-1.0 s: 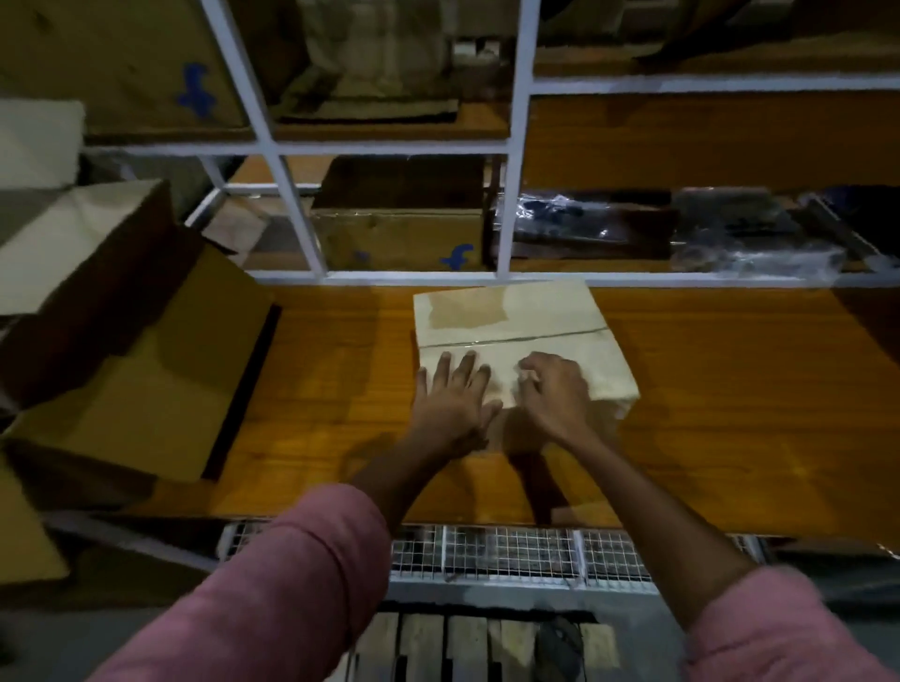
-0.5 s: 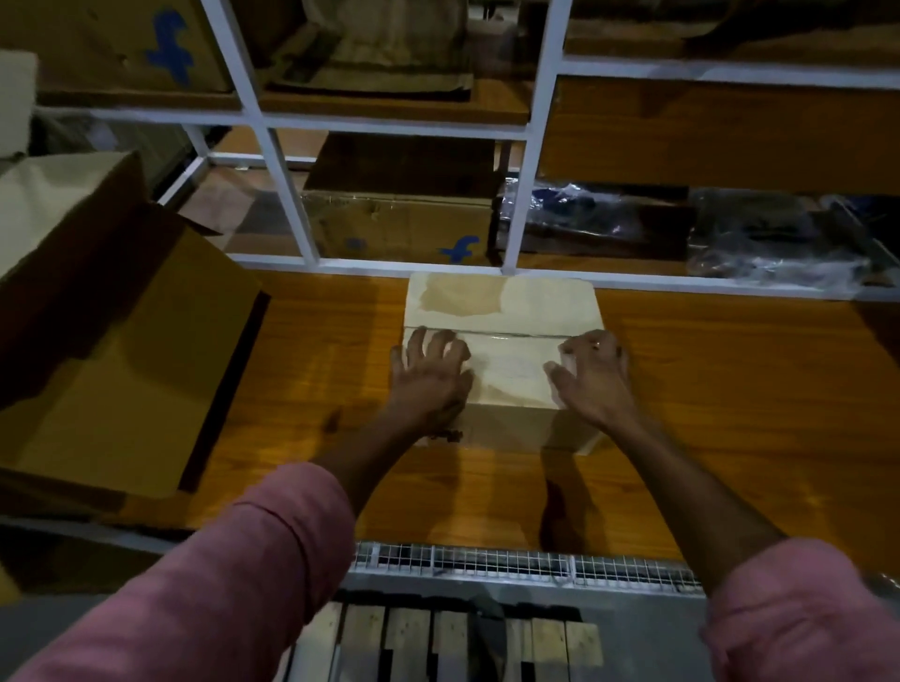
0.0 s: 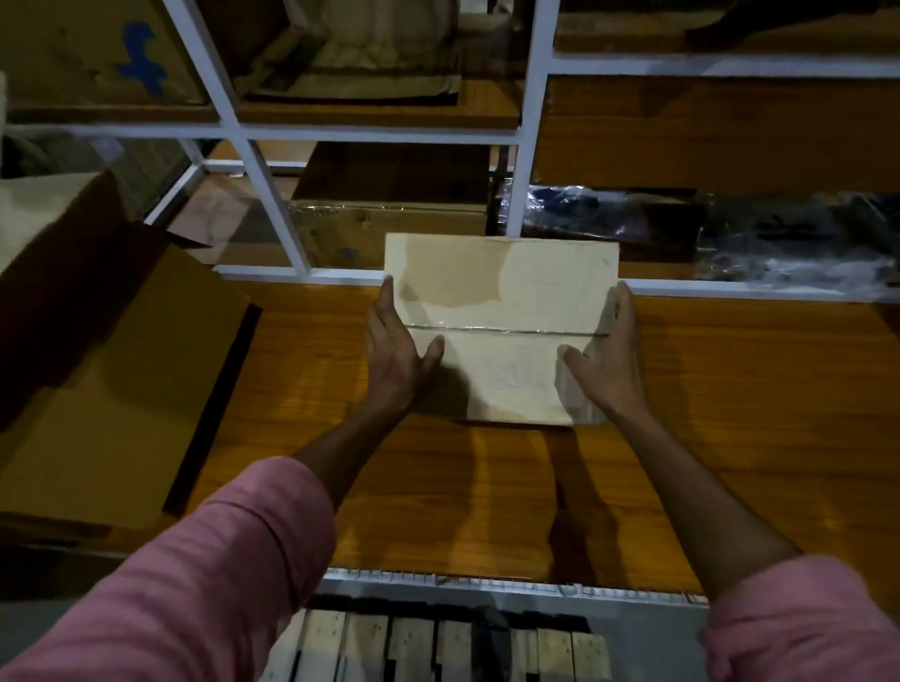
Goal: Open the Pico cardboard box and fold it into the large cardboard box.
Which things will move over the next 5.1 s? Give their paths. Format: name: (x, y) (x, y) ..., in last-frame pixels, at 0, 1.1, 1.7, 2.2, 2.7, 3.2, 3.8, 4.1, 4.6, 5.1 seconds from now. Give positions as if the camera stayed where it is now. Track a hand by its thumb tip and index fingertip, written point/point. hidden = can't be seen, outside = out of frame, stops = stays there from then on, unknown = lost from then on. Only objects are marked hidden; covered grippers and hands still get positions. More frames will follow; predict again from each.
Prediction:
small Pico cardboard box: (501, 332) (460, 438) (454, 424) (469, 418) (465, 398) (467, 405) (463, 398) (478, 413) (485, 406) (490, 396)
left hand: (447, 333)/(388, 283) (351, 476)/(339, 457) (463, 488)/(449, 411) (377, 405)/(367, 372) (413, 402)/(378, 331) (405, 404)/(378, 340) (423, 404)/(407, 378) (420, 416)/(408, 397) (426, 406)/(409, 392) (439, 365)/(422, 365)
right hand: (564, 349)/(624, 288) (557, 513)/(571, 501) (464, 447)/(462, 436) (469, 434)/(466, 418) (469, 371)/(481, 310) (479, 325)/(478, 316) (434, 385)/(459, 373) (544, 388)/(570, 376) (596, 408)/(596, 421) (569, 371)/(578, 361)

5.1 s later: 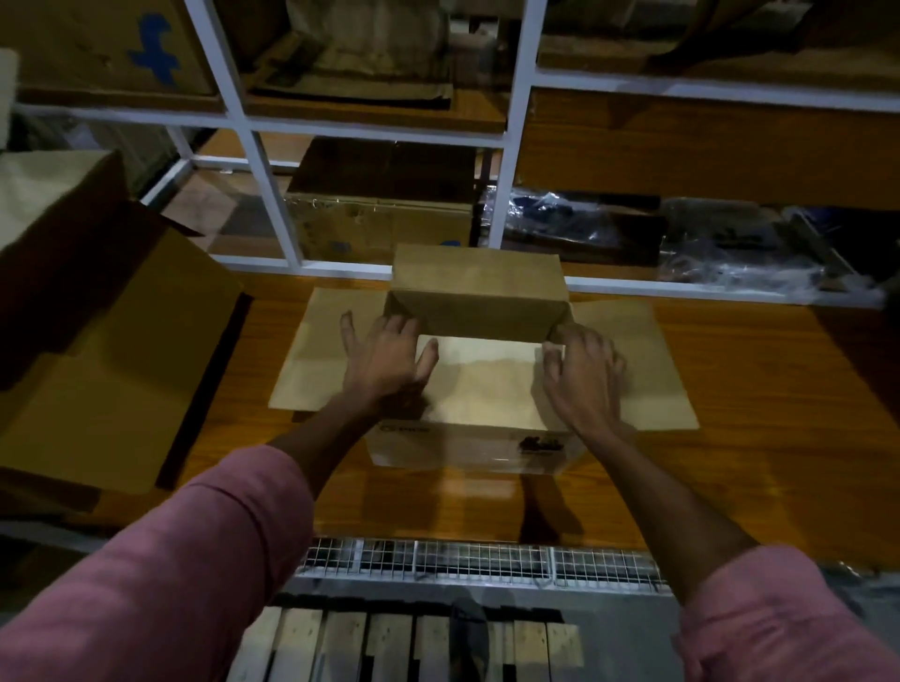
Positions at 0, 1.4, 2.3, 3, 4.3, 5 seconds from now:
small Pico cardboard box: (478, 368) (476, 417) (421, 250) outside outside outside
left hand: (433, 337)/(416, 341) (427, 509)/(405, 430) (354, 362)/(322, 255) outside outside outside
right hand: (549, 345)/(557, 339) (528, 503)/(564, 453) (482, 372)/(534, 281) outside outside outside

